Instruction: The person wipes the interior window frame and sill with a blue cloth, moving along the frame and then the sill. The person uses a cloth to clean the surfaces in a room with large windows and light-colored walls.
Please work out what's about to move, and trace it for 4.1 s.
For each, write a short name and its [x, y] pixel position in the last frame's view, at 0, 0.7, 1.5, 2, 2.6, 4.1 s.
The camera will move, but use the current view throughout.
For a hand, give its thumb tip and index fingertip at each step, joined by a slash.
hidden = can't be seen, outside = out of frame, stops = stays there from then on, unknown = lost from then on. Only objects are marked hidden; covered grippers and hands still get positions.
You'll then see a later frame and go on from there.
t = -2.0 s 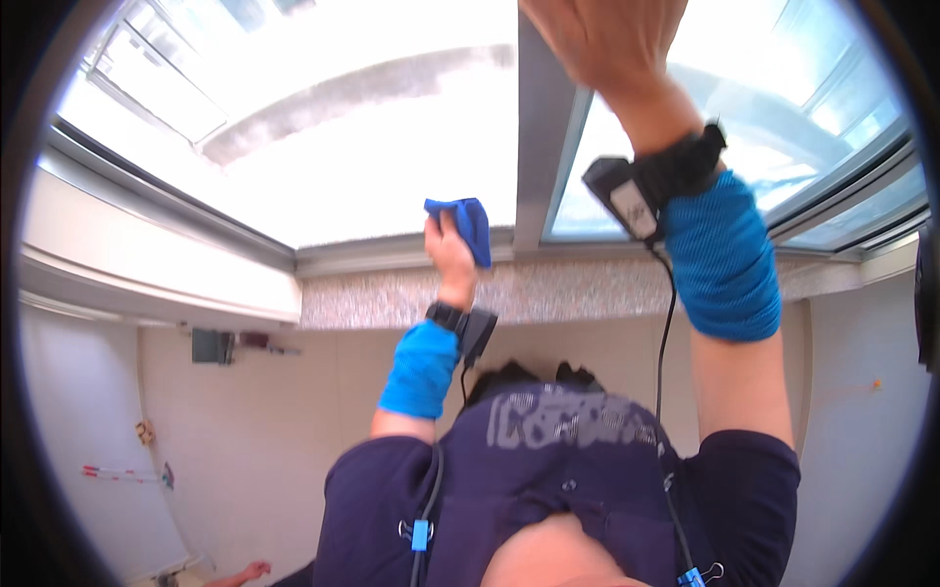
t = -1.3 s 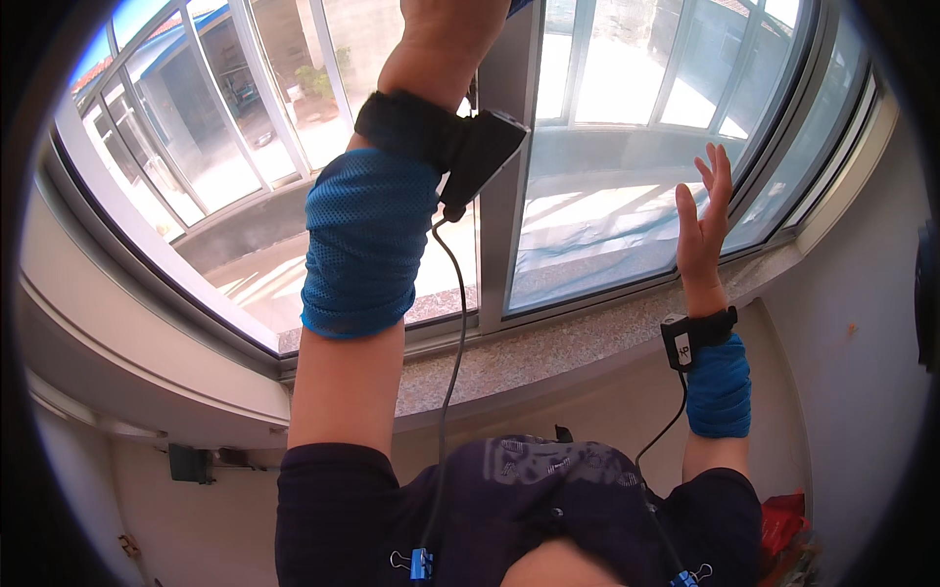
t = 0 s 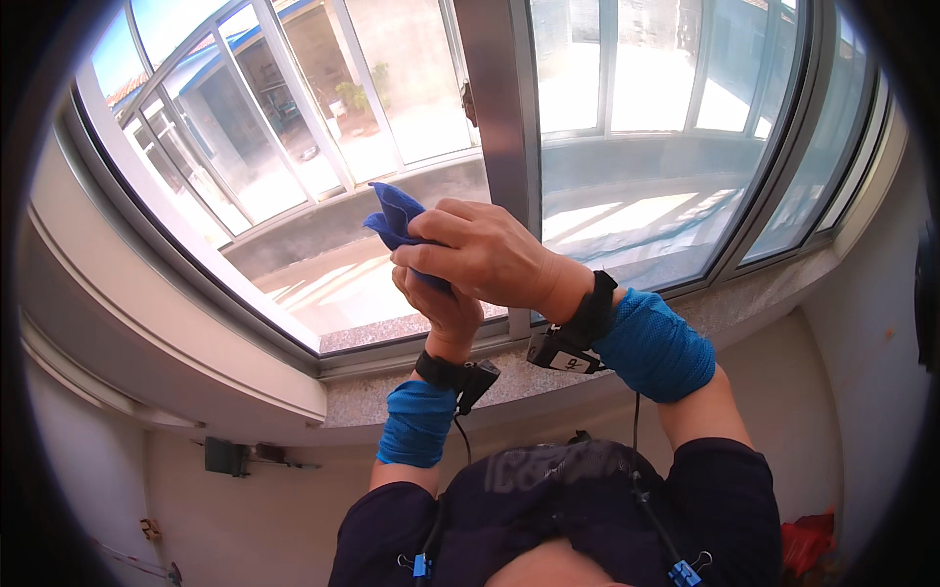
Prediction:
blue cloth: [402, 229] [505, 238] [508, 332] [524, 184] [521, 19] hidden
left hand: [463, 250]/[427, 236] [537, 223]/[483, 198] [520, 329]/[499, 307] [568, 184]/[577, 140] [517, 203]/[477, 170] [510, 206]/[473, 187]
right hand: [421, 274]/[405, 259] [649, 195]/[647, 172] [657, 269]/[655, 250] [615, 239]/[622, 208] [498, 69]/[488, 19] unknown

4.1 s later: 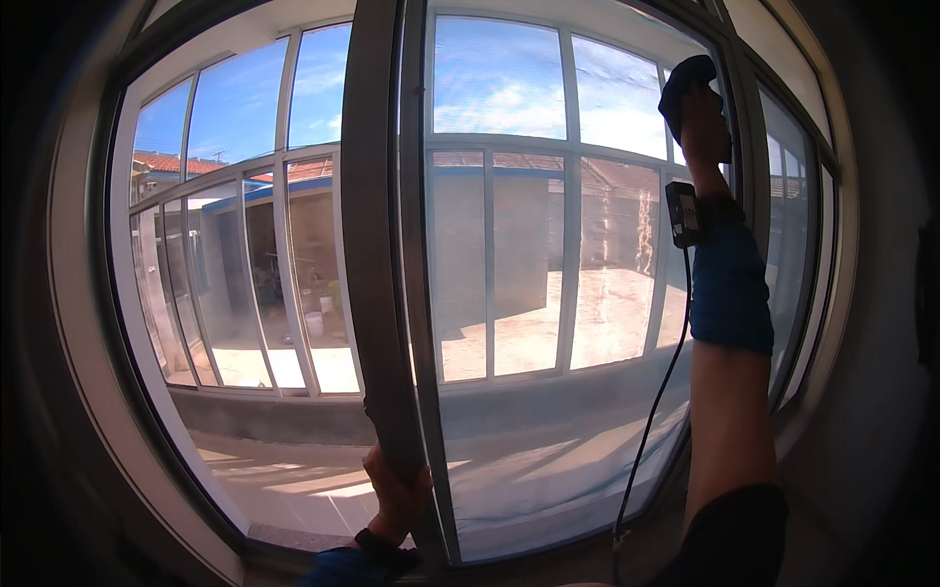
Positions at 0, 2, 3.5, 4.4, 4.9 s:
blue cloth: [689, 92] [588, 107] [682, 157] [605, 208] [721, 229]
left hand: [425, 466]/[392, 445] [425, 462]/[380, 433] [419, 461]/[372, 433] [407, 460]/[363, 432] [405, 462]/[360, 433]
right hand: [683, 100]/[686, 91] [554, 95]/[563, 65] [667, 171]/[667, 152] [582, 231]/[583, 208] [709, 238]/[723, 212]

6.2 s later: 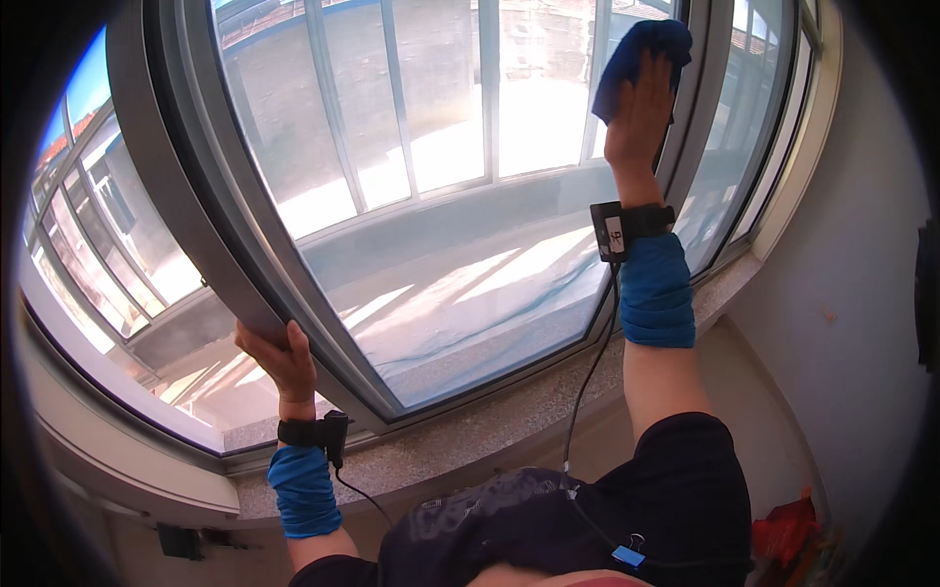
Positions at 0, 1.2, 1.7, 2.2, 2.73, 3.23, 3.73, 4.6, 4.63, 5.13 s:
blue cloth: [643, 69] [419, 160] [640, 143] [454, 178] [386, 238] [619, 213] [406, 292] [609, 248] [610, 248] [482, 307]
left hand: [293, 323]/[241, 310] [287, 321]/[235, 308] [285, 323]/[233, 310] [275, 328]/[242, 304] [261, 331]/[229, 309] [260, 332]/[230, 310] [267, 328]/[239, 305] [255, 333]/[224, 311] [254, 333]/[223, 312] [267, 330]/[237, 304]
right hand: [621, 86]/[640, 53] [394, 202]/[388, 160] [623, 159]/[642, 126] [406, 214]/[425, 161] [377, 277]/[360, 254] [599, 227]/[621, 199] [373, 333]/[372, 305] [581, 263]/[606, 229] [582, 264]/[609, 231] [446, 340]/[448, 309]

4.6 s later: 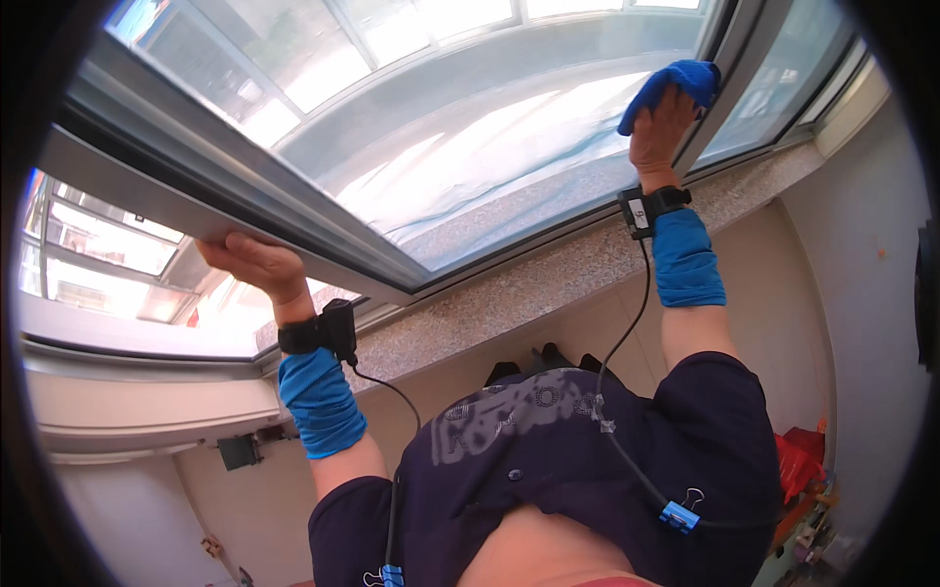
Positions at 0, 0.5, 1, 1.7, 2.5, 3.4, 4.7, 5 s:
blue cloth: [671, 92] [509, 154] [404, 223] [643, 139] [426, 252] [609, 188] [657, 170] [700, 93]
right hand: [636, 106]/[670, 72] [467, 196]/[466, 159] [415, 233]/[388, 232] [608, 155]/[642, 125] [425, 266]/[425, 265] [586, 187]/[618, 178] [646, 164]/[664, 170] [663, 96]/[700, 83]

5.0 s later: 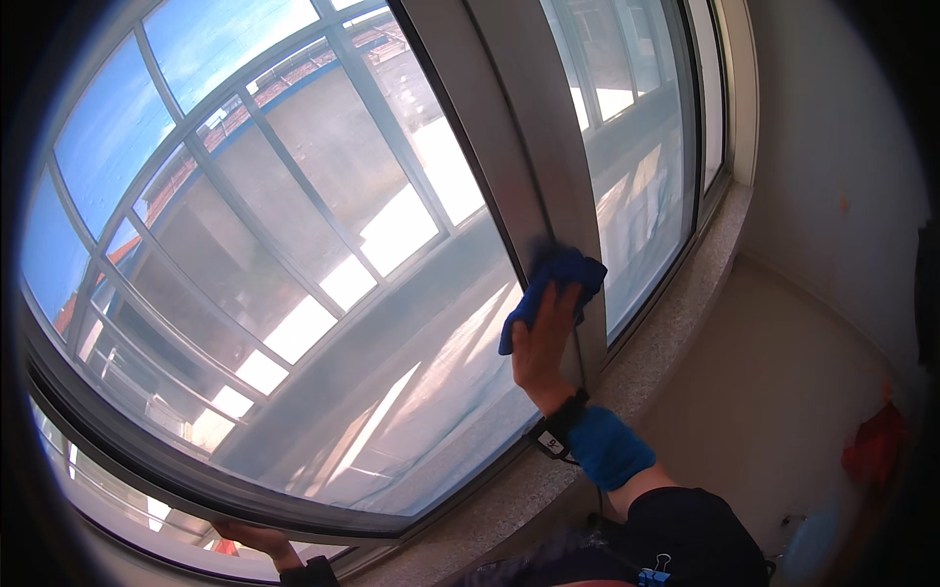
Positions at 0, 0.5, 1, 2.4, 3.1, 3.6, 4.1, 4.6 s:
blue cloth: [555, 293] outside hidden [571, 221] [586, 288] [623, 319] [676, 255] [685, 232]
left hand: [244, 512]/[216, 503] [249, 508]/[226, 500] [242, 506]/[212, 504] [228, 513]/[208, 501] [217, 514]/[206, 496] [362, 413]/[314, 410] [545, 320]/[510, 276] [547, 320]/[488, 278]
right hand: [517, 325]/[554, 280] [353, 12]/outside [448, 9]/outside [531, 236]/[572, 195] [569, 312]/[590, 279] [611, 309]/[617, 303] [663, 246]/[667, 241] [681, 220]/[681, 216]

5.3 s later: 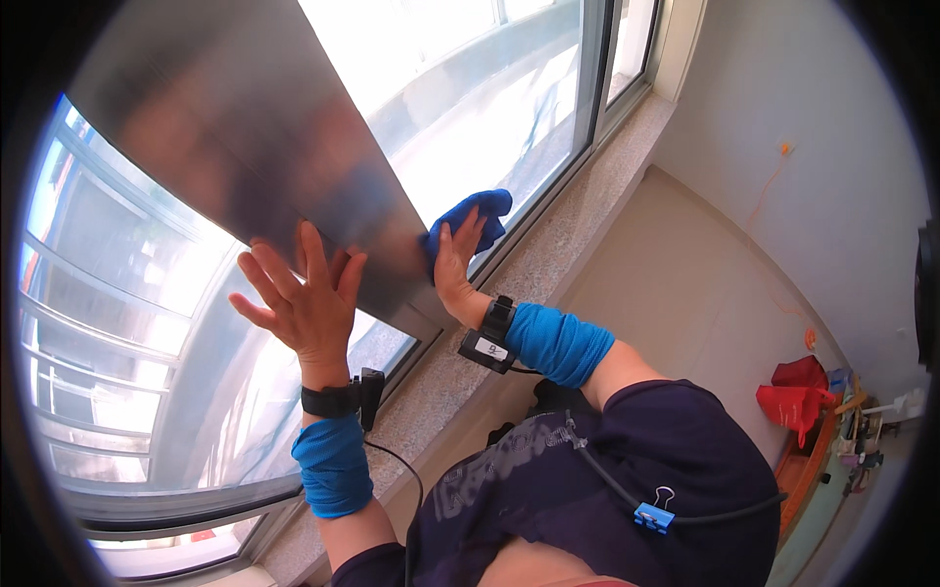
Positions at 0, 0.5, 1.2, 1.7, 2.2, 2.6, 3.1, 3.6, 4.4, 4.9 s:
blue cloth: [470, 225] [558, 126] [536, 124] [428, 164] [582, 41] [581, 10] [385, 89] outside outside hidden
right hand: [441, 223]/[477, 207] [537, 118]/[556, 107] [512, 148]/[535, 111] [418, 223]/[401, 198] [569, 66]/[568, 34] [569, 27]/outside [364, 164]/[345, 122] outside [331, 1]/outside unknown

